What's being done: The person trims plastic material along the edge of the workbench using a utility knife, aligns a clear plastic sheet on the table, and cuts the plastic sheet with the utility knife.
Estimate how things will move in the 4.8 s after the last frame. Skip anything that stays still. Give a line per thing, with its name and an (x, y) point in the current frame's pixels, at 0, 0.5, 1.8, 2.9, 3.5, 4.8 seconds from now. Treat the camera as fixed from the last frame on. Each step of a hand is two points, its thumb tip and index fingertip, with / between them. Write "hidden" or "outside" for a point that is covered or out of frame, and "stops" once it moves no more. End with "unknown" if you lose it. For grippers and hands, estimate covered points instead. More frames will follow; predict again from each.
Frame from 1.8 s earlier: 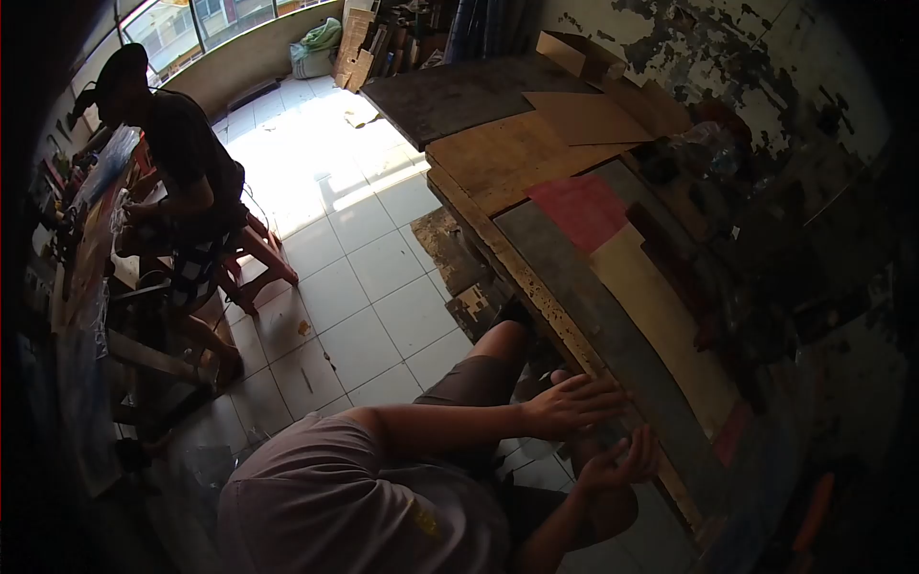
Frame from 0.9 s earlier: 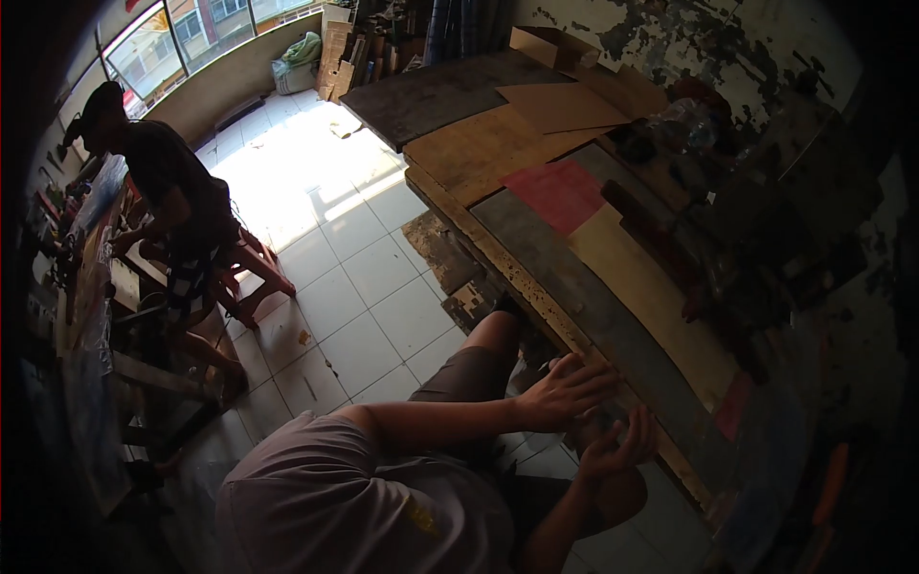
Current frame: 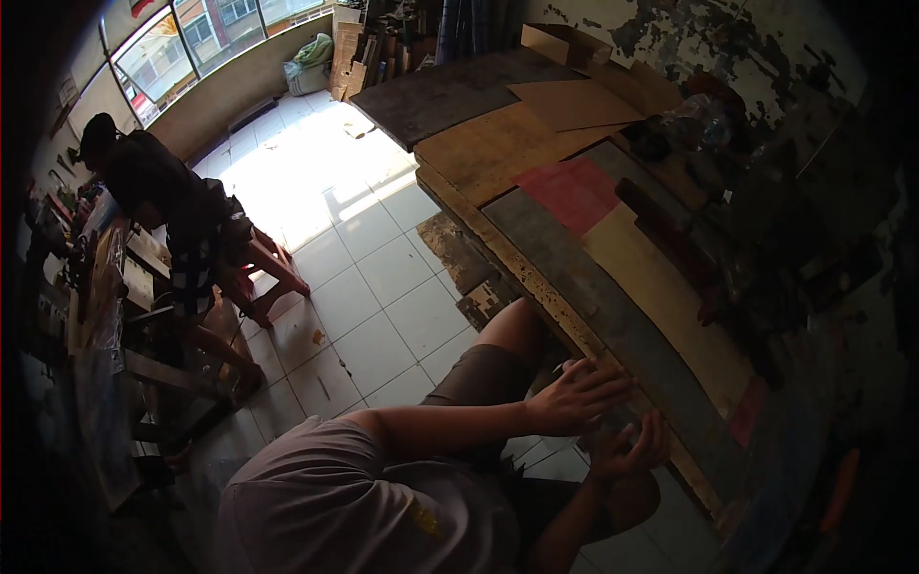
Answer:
red utility knife: hidden hidden hidden hidden (241, 256) (640, 428)
left hand: (600, 412)/(632, 392) (600, 413)/(628, 393) (588, 416)/(620, 396) (217, 239)/(241, 225) (209, 257)/(215, 248) (625, 450)/(621, 425)
right hand: (633, 426)/(650, 415) (634, 425)/(650, 413) (629, 423)/(651, 413) (631, 423)/(651, 412) (632, 423)/(652, 411) (609, 460)/(620, 434)

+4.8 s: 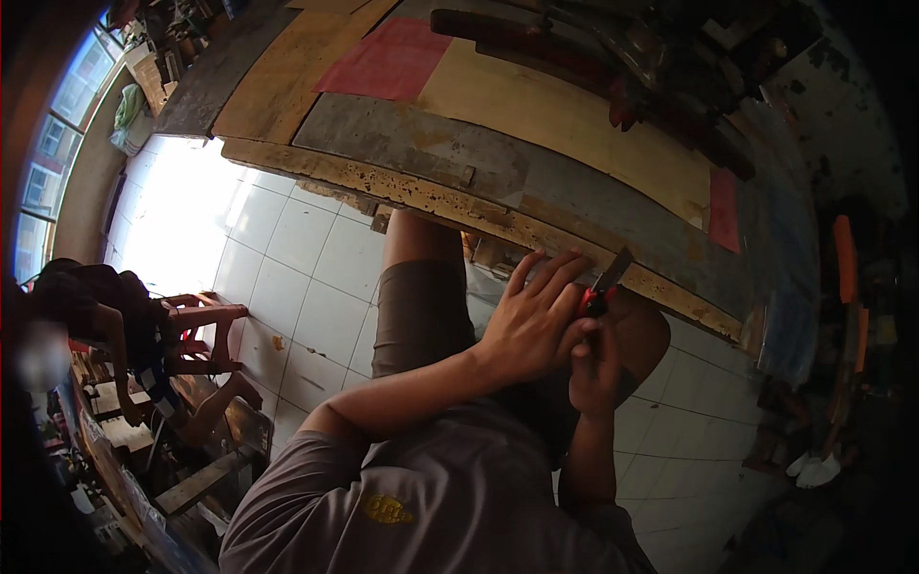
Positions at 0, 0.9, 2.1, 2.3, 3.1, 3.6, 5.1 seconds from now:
red utility knife: (602, 288) (619, 280) (584, 259) (585, 258) (586, 258) (591, 259) (618, 271)
clear plastic sheet: (582, 281) (560, 248) (549, 244) (551, 244) (554, 249) (556, 251) (567, 257)
left hand: (594, 325)/(576, 294) (532, 258)/(540, 239) (537, 259)/(535, 230) stops
right hand: (581, 346)/(582, 301) (644, 302)/(634, 268) (619, 280)/(594, 245) (621, 281)/(594, 246) (620, 285)/(590, 248) (626, 286)/(599, 250) (645, 299)/(625, 260)

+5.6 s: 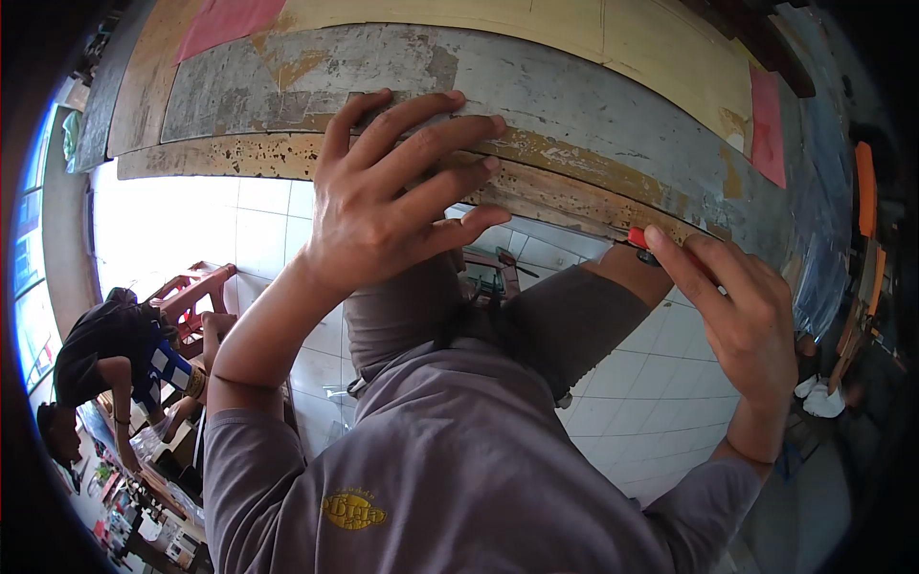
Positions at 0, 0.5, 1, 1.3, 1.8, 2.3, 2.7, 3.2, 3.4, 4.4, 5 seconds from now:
red utility knife: (639, 240) (657, 246) (676, 251) (685, 257) (614, 230) (571, 209) (569, 212) (607, 225) (669, 250) (623, 179) (717, 315)
clear plastic sheet: (543, 212) (546, 213) (549, 213) (554, 214) (535, 215) (516, 211) (520, 216) (526, 214) (534, 215) (518, 247) (519, 260)
right hand: (683, 284)/(653, 227) (699, 291)/(671, 236) (717, 293)/(691, 241) (726, 297)/(701, 245) (672, 265)/(630, 217) (646, 250)/(583, 196) (646, 255)/(578, 199) (669, 270)/(619, 214) (715, 283)/(682, 235) (592, 214)/(609, 205) (676, 304)/(685, 282)

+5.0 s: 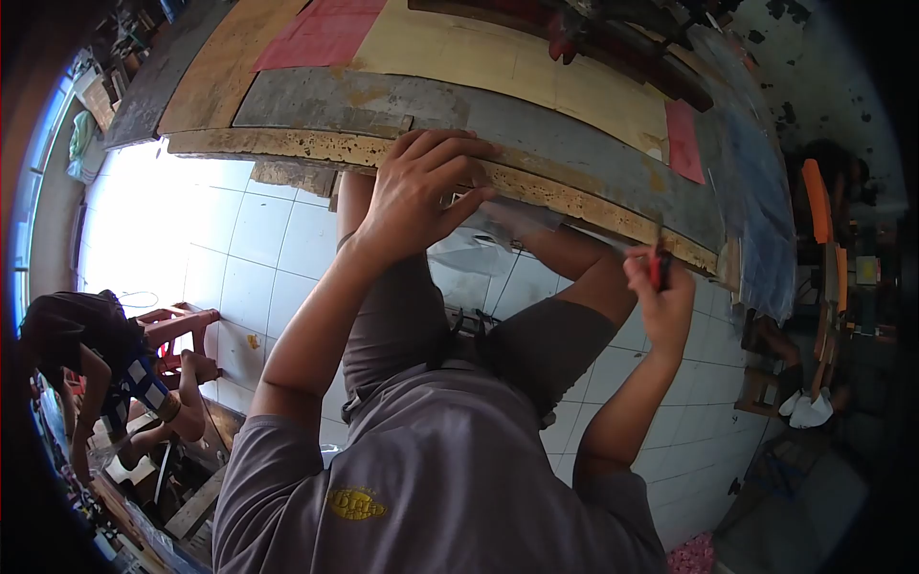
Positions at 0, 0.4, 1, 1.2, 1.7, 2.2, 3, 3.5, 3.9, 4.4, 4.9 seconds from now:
red utility knife: (659, 263) (614, 235) (236, 62) (225, 65) stops
clear plastic sheet: (510, 217) (504, 215) (517, 211) (526, 217) (543, 247) (632, 260) (563, 294) (487, 330) (465, 330) (551, 353) (537, 359)
left hand: (486, 192)/(473, 183) (483, 185)/(469, 179) (481, 188)/(476, 172) (484, 192)/(477, 170) (517, 187)/(511, 200) (527, 308)/(530, 265) (525, 274)/(511, 254) (522, 273)/(525, 262) (499, 263)/(490, 246) (514, 302)/(510, 288) (533, 320)/(532, 311)
right hand: (626, 261)/(631, 251) (592, 272)/(602, 233) (227, 71)/(237, 69) (211, 75)/(228, 70) (560, 255)/(591, 212) (724, 254)/(685, 240) (811, 375)/(808, 341) (634, 416)/(585, 320) (500, 327)/(545, 265) (658, 303)/(644, 290) (541, 377)/(562, 301)

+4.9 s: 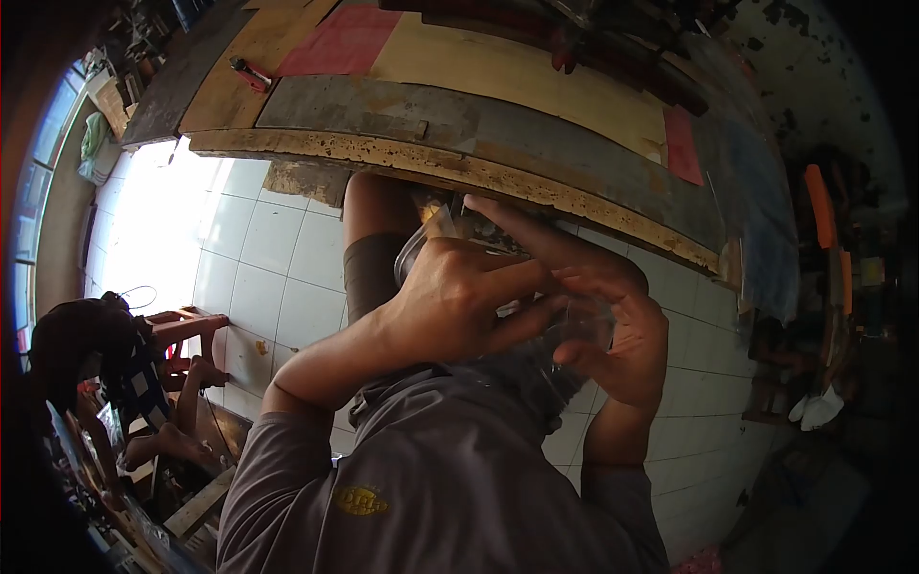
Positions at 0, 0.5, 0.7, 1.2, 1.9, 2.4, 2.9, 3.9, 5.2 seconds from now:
clear plastic sheet: (546, 337) (544, 337) (542, 336) (541, 337) (546, 327) (554, 278) (526, 206) (541, 204) (555, 186)
left hand: (541, 302)/(541, 292) (547, 323)/(538, 299) (543, 314)/(543, 299) (540, 303)/(541, 282) (521, 301)/(524, 288) (468, 216)/(471, 190) (448, 128)/(446, 111) (445, 131)/(452, 109) (453, 105)/(444, 74)
right hand: (550, 353)/(568, 281) (581, 295)/(584, 278) (587, 290)/(584, 271) (576, 292)/(587, 267) (581, 278)/(581, 273) (691, 229)/(685, 228) (645, 172)/(641, 176) (660, 182)/(650, 178) (672, 166)/(675, 165)

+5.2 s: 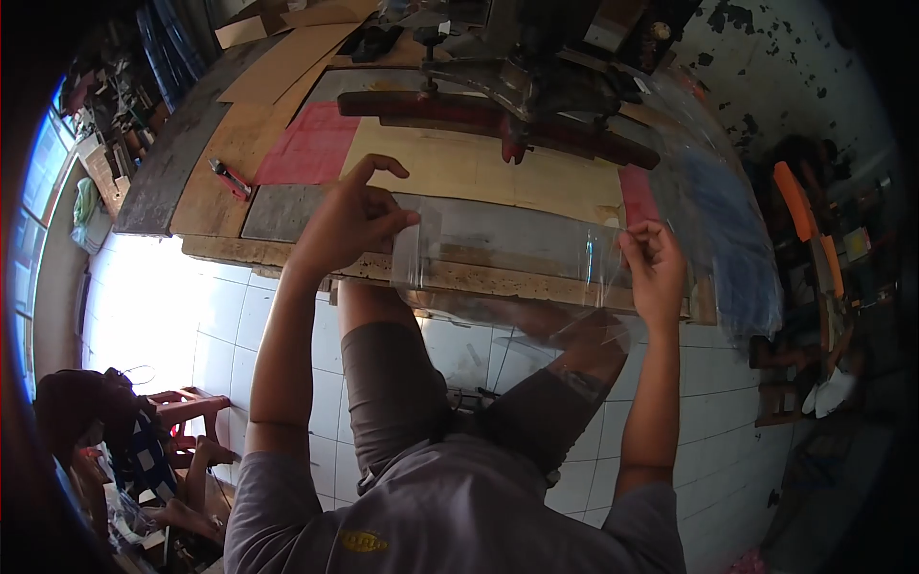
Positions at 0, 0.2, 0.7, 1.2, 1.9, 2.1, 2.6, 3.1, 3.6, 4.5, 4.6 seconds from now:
clear plastic sheet: (514, 280) (505, 278) (508, 247) (508, 226) (507, 219) (506, 220) (491, 223) (491, 223) (494, 224) (508, 237) (505, 240)
left hand: (413, 219)/(403, 188) (419, 182)/(412, 165) (421, 172)/(432, 151) (431, 183)/(432, 146) (432, 177)/(436, 140) (432, 176)/(435, 139) (433, 179)/(427, 150) stops
right hand: (625, 234)/(629, 232) (602, 203)/(606, 200) (596, 193)/(590, 183) (596, 186)/(588, 172) (600, 189)/(588, 169) (604, 192)/(589, 170) (604, 189)/(587, 168) (605, 187)/(589, 168) (605, 189)/(588, 169) (600, 184)/(593, 174) (598, 194)/(593, 185)

